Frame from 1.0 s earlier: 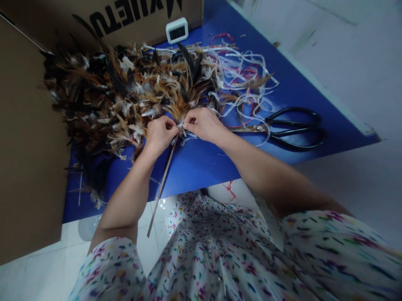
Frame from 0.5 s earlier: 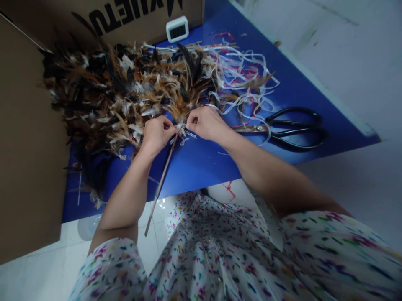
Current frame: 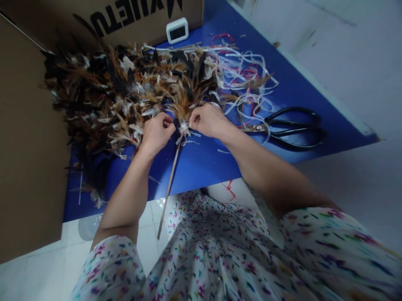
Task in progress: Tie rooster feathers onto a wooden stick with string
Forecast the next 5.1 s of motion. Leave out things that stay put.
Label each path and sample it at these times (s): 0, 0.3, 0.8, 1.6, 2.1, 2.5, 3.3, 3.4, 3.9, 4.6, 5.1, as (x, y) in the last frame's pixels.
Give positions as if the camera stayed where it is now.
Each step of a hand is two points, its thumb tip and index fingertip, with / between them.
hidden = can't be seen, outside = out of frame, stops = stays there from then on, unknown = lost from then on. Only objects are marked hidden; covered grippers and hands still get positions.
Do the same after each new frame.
wooden stick with tied rooster feathers: (184, 126) (184, 123) (163, 106) (146, 100) (147, 97) (143, 94) (124, 87) (124, 87) (126, 88) (132, 88) (134, 89)
large black-handled scissors: (280, 129) (280, 129) (280, 129) (280, 129) (277, 133) (317, 136) hidden hidden hidden (142, 181) (155, 163)
left hand: (171, 125)/(172, 124) (187, 130)/(179, 130) (173, 106)/(161, 107) (145, 95)/(144, 104) (148, 94)/(146, 103) (147, 96)/(139, 101) (126, 85)/(129, 100) (126, 85)/(129, 100) (126, 84)/(130, 97) (128, 84)/(137, 95) (136, 85)/(139, 101)
right hand: (195, 124)/(191, 126) (195, 128)/(188, 122) (188, 117)/(190, 109) (260, 120)/(253, 114) (285, 133)/(275, 121) (318, 138)/(303, 113) (218, 164)/(201, 153) (214, 163)/(198, 153) (179, 149)/(175, 141) (173, 150)/(176, 136) (173, 143)/(178, 134)

